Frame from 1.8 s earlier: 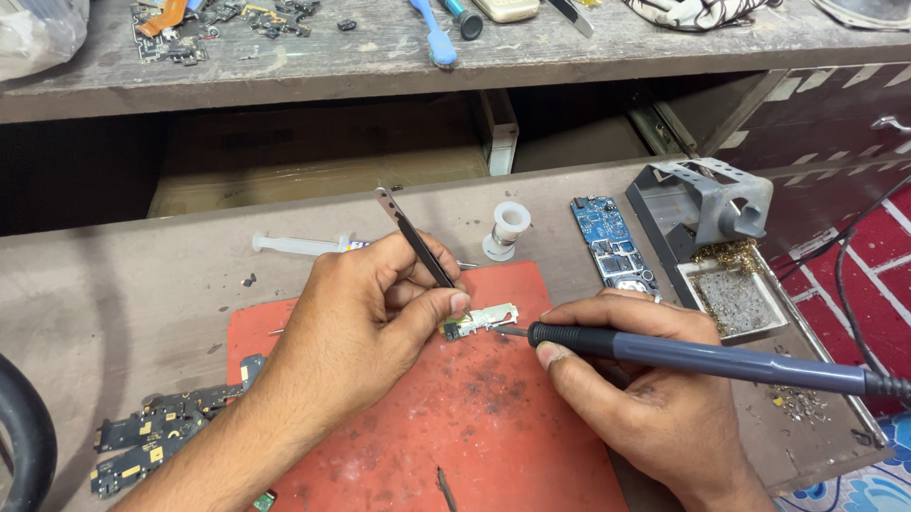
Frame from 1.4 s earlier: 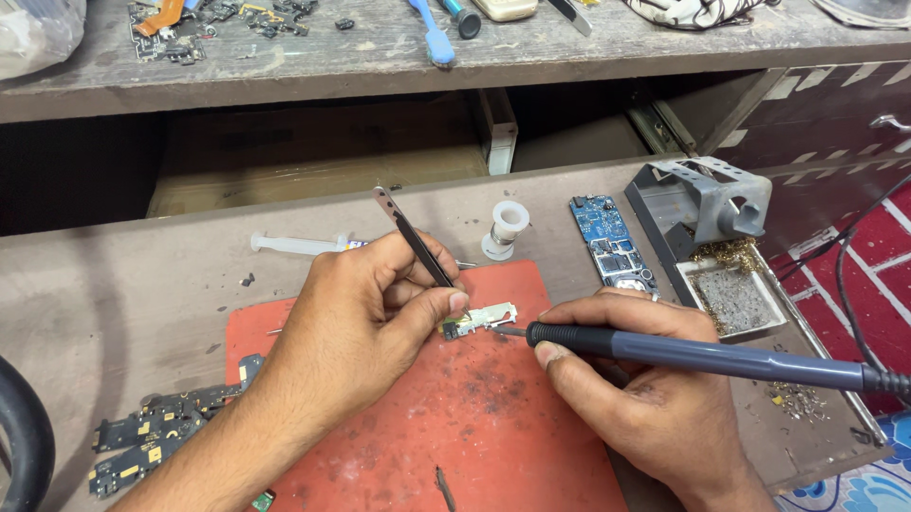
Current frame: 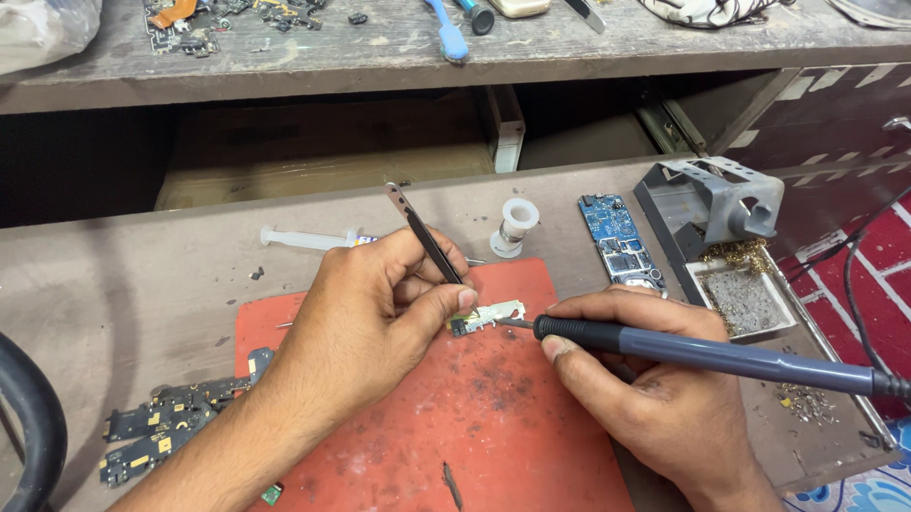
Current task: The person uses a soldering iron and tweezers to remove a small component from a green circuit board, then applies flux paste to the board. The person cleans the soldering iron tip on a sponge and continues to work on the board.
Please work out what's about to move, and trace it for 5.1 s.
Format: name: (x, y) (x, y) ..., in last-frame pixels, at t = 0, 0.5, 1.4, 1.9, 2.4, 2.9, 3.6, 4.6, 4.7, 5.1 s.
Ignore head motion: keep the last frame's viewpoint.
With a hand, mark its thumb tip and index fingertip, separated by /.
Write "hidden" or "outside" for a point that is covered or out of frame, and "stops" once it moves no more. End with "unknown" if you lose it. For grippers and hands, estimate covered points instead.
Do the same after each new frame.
blue-grey soldering iron: (696, 353) (695, 352) (697, 352) (701, 350) (694, 353) (697, 351) (700, 354) (702, 353) (703, 351) (746, 340)
right hand: (557, 344)/(551, 317) (558, 346)/(551, 318) (558, 346)/(553, 319) (562, 344)/(558, 316) (566, 348)/(562, 319) (565, 344)/(563, 315) (564, 348)/(562, 319) (563, 347)/(560, 318) (568, 348)/(565, 320) (611, 324)/(602, 293)

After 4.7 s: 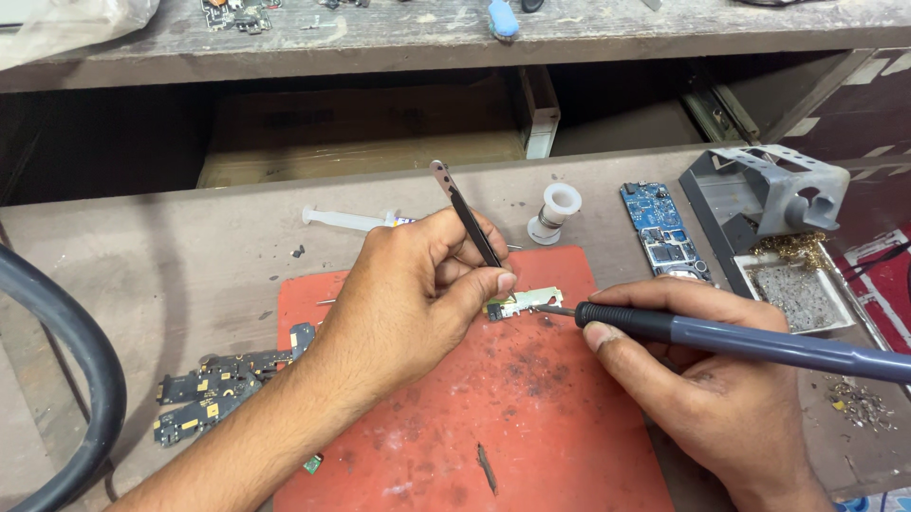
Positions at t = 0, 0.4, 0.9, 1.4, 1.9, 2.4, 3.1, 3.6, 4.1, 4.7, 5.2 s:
blue-grey soldering iron: (744, 343) (799, 331) outside outside outside outside outside outside outside outside outside
black metal tweezers: (474, 229) (478, 221) (674, 169) (804, 181) (785, 193) (786, 198) stops
left hand: (503, 279)/(495, 269) (512, 269)/(504, 254) (672, 219)/(669, 197) (732, 203)/(758, 193) (705, 214)/(762, 188) (706, 220)/(778, 177) (704, 221)/(773, 182) (718, 223)/(784, 179) (711, 230)/(779, 184) (716, 229)/(787, 180) (722, 230)/(789, 179)
right hand: (601, 334)/(598, 306) (647, 311)/(639, 280) (880, 286)/(846, 258) (827, 246)/(822, 233) (825, 236)/(829, 221) (845, 245)/(840, 231) (855, 247)/(844, 234) (856, 243)/(853, 228) (839, 251)/(833, 239) (860, 242)/(854, 230) outside/(905, 241)

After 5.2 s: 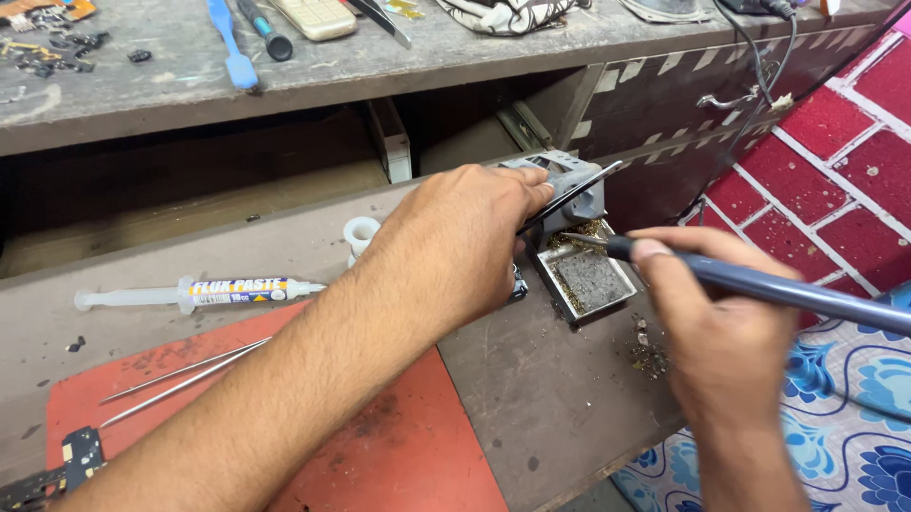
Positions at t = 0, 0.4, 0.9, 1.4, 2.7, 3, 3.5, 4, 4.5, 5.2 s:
blue-grey soldering iron: (747, 283) (766, 203) (676, 201) (651, 238) stops
black metal tweezers: (548, 209) (544, 206) (540, 195) (497, 211) (477, 277) (498, 260) (473, 282) (470, 286) (467, 286) (451, 280)
small green circuit board: hidden hidden hidden hidden (393, 319) (363, 323) (350, 333) stops
left hand: (500, 246)/(545, 191) (505, 242)/(551, 211) (506, 233)/(541, 210) (459, 256)/(501, 220) (372, 332)/(386, 312) (344, 306)/(342, 301) (322, 321)/(329, 310) (320, 323)/(323, 315) stops
right hand: (643, 247)/(639, 233) (649, 193)/(658, 185) (585, 205)/(598, 187) (565, 257)/(579, 274) (475, 276)/(475, 265) (494, 259)/(487, 247) (448, 297)/(445, 279) (449, 303)/(446, 284) (443, 303)/(442, 284) (432, 297)/(429, 287)

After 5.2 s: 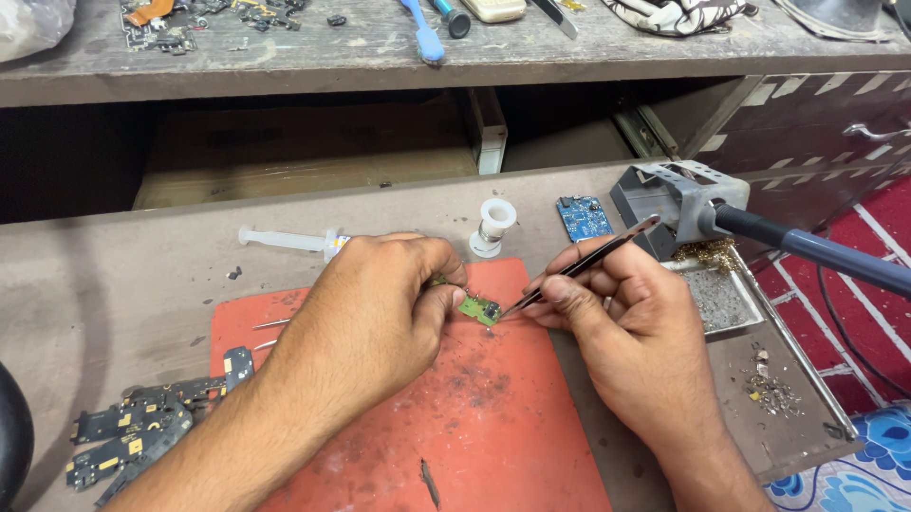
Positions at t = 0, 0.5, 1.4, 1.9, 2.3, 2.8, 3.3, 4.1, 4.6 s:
black metal tweezers: (578, 267) (591, 263) (624, 250) (630, 255) (622, 258) (619, 257) (621, 258) (669, 262) (618, 273)
small black component: (492, 310) (497, 312) (520, 270) (521, 271) (521, 271) (521, 271) (521, 271) (521, 271) hidden
flux paste syringe: (335, 243) (335, 243) (335, 243) (335, 243) (335, 243) (335, 243) (370, 249) (482, 234) (546, 256)
left hand: (451, 288)/(451, 286) (462, 293)/(462, 287) (454, 296)/(468, 292) (441, 307)/(455, 300) (447, 315)/(458, 304) (457, 334)/(457, 309) (361, 265)/(394, 235) (464, 261)/(473, 223) (501, 274)/(506, 240)
right hand: (556, 281)/(553, 272) (573, 264)/(570, 264) (592, 259)/(588, 243) (598, 257)/(596, 245) (585, 267)/(584, 250) (585, 266)/(585, 249) (588, 267)/(583, 250) (645, 261)/(625, 247) (581, 265)/(595, 245)

